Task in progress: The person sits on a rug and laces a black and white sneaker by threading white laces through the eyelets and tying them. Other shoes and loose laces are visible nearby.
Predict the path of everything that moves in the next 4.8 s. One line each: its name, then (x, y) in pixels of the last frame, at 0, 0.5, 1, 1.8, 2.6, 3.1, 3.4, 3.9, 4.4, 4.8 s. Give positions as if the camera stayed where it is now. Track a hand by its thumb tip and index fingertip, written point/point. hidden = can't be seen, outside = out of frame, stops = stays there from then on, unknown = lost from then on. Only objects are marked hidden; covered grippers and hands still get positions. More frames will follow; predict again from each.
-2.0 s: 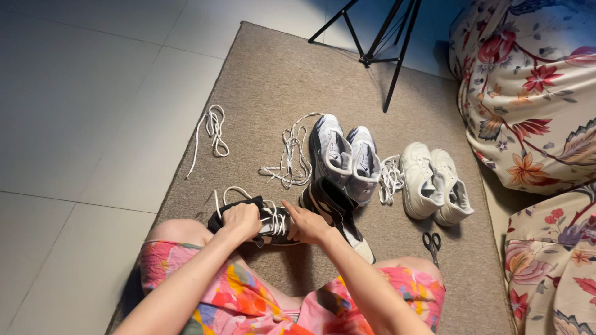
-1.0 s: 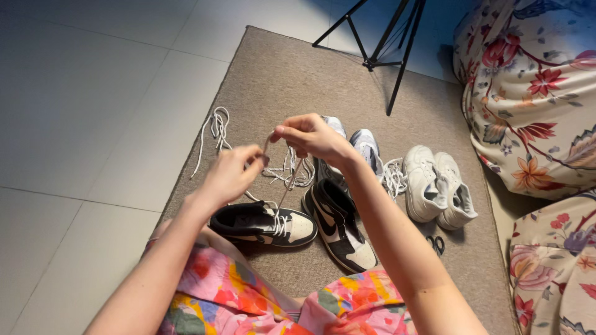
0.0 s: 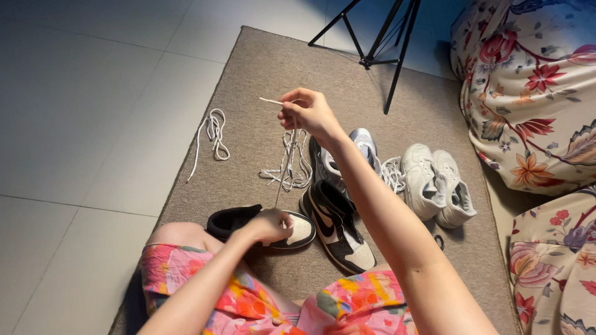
black and white sneaker: (263, 228) (264, 247) (264, 247) (267, 227) (264, 219) (263, 220) (265, 220) (263, 227) (262, 227) (258, 221)
white shoelace: (277, 205) (278, 246) (273, 246) (280, 222) (278, 211) (278, 213) (280, 213) (276, 221) (276, 224) (274, 220)
left hand: (289, 231)/(287, 230) (271, 241)/(264, 246) (222, 161)/(203, 136) (260, 231)/(266, 227) (263, 226)/(265, 218) (261, 227)/(265, 221) (270, 224)/(268, 223) (265, 237)/(267, 234) (252, 216)/(250, 217) (246, 214)/(250, 220)
right hand: (286, 102)/(281, 103) (311, 102)/(306, 98) (318, 103)/(310, 100) (294, 170)/(293, 168) (276, 225)/(277, 222) (271, 228)/(275, 229) (273, 227)/(276, 227) (268, 239)/(279, 231) (292, 244)/(314, 205) (292, 239)/(305, 209)

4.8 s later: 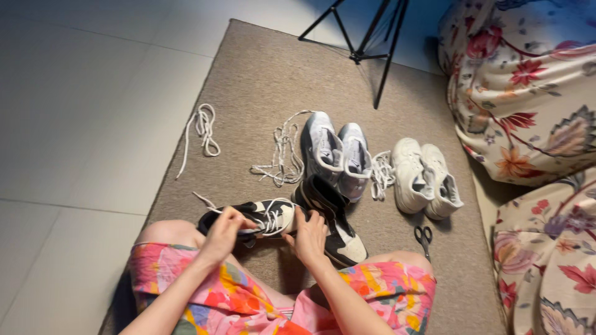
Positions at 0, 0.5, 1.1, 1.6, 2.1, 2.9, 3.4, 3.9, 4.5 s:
white shoelace: (269, 219) (260, 228) (264, 226) (260, 228) (269, 223) (268, 224) (270, 223) (267, 226) (260, 224)
left hand: (241, 214)/(246, 219) (160, 194)/(165, 198) (93, 158)/(89, 158) (213, 198)/(213, 194) (255, 231)/(252, 223) (258, 232)/(255, 221) (253, 230)/(254, 218) (257, 214)/(256, 215) (259, 219)/(254, 216)
right hand: (288, 238)/(301, 207) (276, 243)/(291, 220) (279, 243)/(294, 223) (281, 245)/(292, 218) (280, 239)/(285, 216) (281, 239)/(286, 217) (281, 239)/(285, 217) (276, 233)/(277, 225) (263, 227)/(266, 225)

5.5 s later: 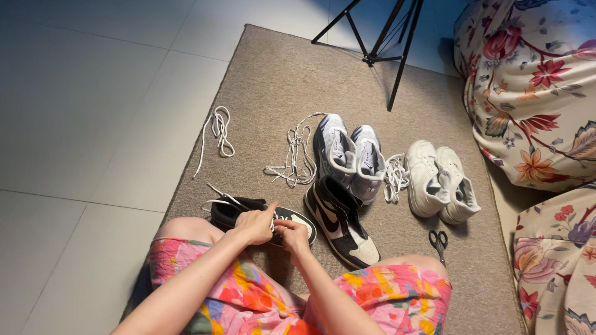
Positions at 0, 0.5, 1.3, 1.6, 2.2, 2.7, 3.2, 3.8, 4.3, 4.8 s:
black and white sneaker: (264, 223) (264, 225) (264, 232) (266, 233) (266, 235) (266, 235) (268, 227) (269, 220) (269, 219) (271, 224)
white shoelace: (275, 223) (274, 224) (272, 236) (278, 236) stops
left hand: (268, 229)/(274, 202) (264, 234)/(277, 209) (262, 243)/(274, 217) (262, 242)/(274, 218) (273, 223)/(259, 225) (267, 221)/(263, 229) (267, 221)/(263, 229) (273, 224)/(269, 229) (274, 224)/(269, 229) (275, 227)/(274, 228)
right hand: (277, 229)/(273, 225) (273, 228)/(276, 230) (277, 247)/(279, 244) (310, 234)/(308, 236) (330, 155)/(323, 165) (362, 143)/(348, 145) (295, 218)/(293, 213) (291, 221)/(290, 217) (287, 227)/(286, 224) (289, 227)/(285, 223)

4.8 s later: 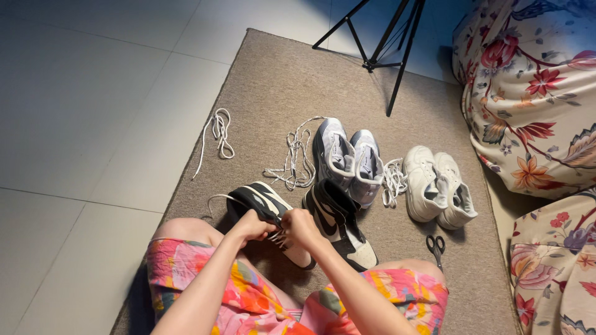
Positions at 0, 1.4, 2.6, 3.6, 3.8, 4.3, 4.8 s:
black and white sneaker: (270, 223) (275, 227) (278, 235) (273, 229) stops
left hand: (274, 227)/(273, 227) (273, 218)/(274, 216) (252, 147)/(253, 142) (280, 229)/(276, 229) (273, 223)/(277, 218) (269, 219)/(269, 209) (279, 209)/(277, 196)
right hand: (288, 227)/(284, 222) (282, 216)/(288, 211) (284, 233)/(292, 226) (289, 232)/(285, 230) (286, 225)/(293, 215) (290, 211)/(287, 210) (290, 211)/(287, 213)

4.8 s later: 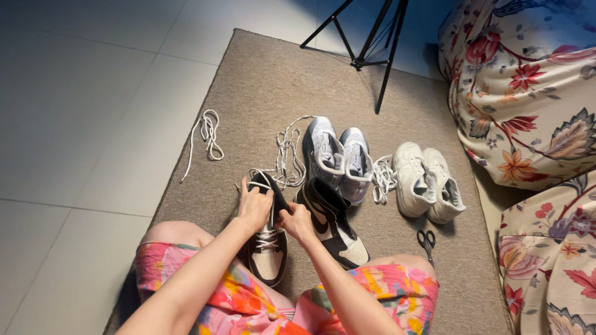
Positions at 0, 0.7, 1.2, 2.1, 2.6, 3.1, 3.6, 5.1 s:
black and white sneaker: (266, 231) (269, 232) (267, 231) (269, 232) (271, 231) (272, 233) (269, 234) (280, 230)
white shoelace: (266, 235) (268, 236) (264, 233) (268, 241) (270, 236) (272, 237) (268, 240) (280, 232)
left hand: (271, 209)/(269, 196) (277, 198)/(277, 198) (173, 166)/(190, 176) (251, 222)/(251, 220) (259, 223)/(257, 223) (263, 227)/(260, 223) (257, 229)/(255, 224) (266, 221)/(267, 214)
right hand: (283, 210)/(280, 212) (283, 212)/(282, 210) (281, 212)/(281, 212) (264, 225)/(263, 222) (274, 222)/(272, 225) (272, 223)/(273, 226) (268, 228)/(264, 226) (300, 158)/(295, 161)

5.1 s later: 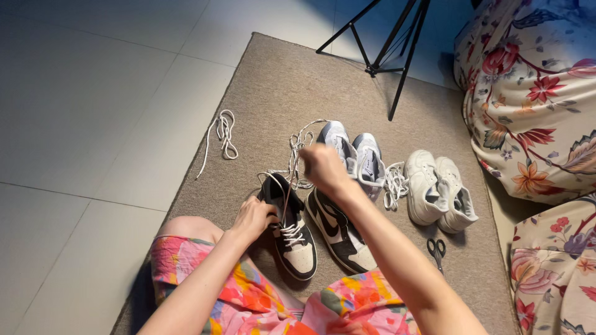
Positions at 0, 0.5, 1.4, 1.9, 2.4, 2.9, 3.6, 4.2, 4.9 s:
black and white sneaker: (289, 229) (293, 232) (289, 229) (278, 231) (275, 234) (273, 235) (273, 239) stops
white shoelace: (290, 231) (293, 234) (289, 233) (278, 234) (273, 234) (267, 236) (278, 242) (283, 240) (282, 245)
left hand: (275, 220)/(276, 213) (278, 223)/(276, 217) (272, 223)/(275, 222) (272, 234)/(267, 232) (273, 235)/(267, 223) (263, 222)/(265, 217) (264, 224)/(266, 224) (264, 229)/(265, 229) (271, 231)/(274, 232)
right hand: (312, 159)/(307, 162) (315, 126)/(309, 121) (307, 218)/(306, 215) (283, 236)/(282, 232) (276, 235)/(272, 240) (274, 237)/(270, 246) (298, 229)/(305, 233) (316, 159)/(308, 164) (313, 177)/(306, 172)

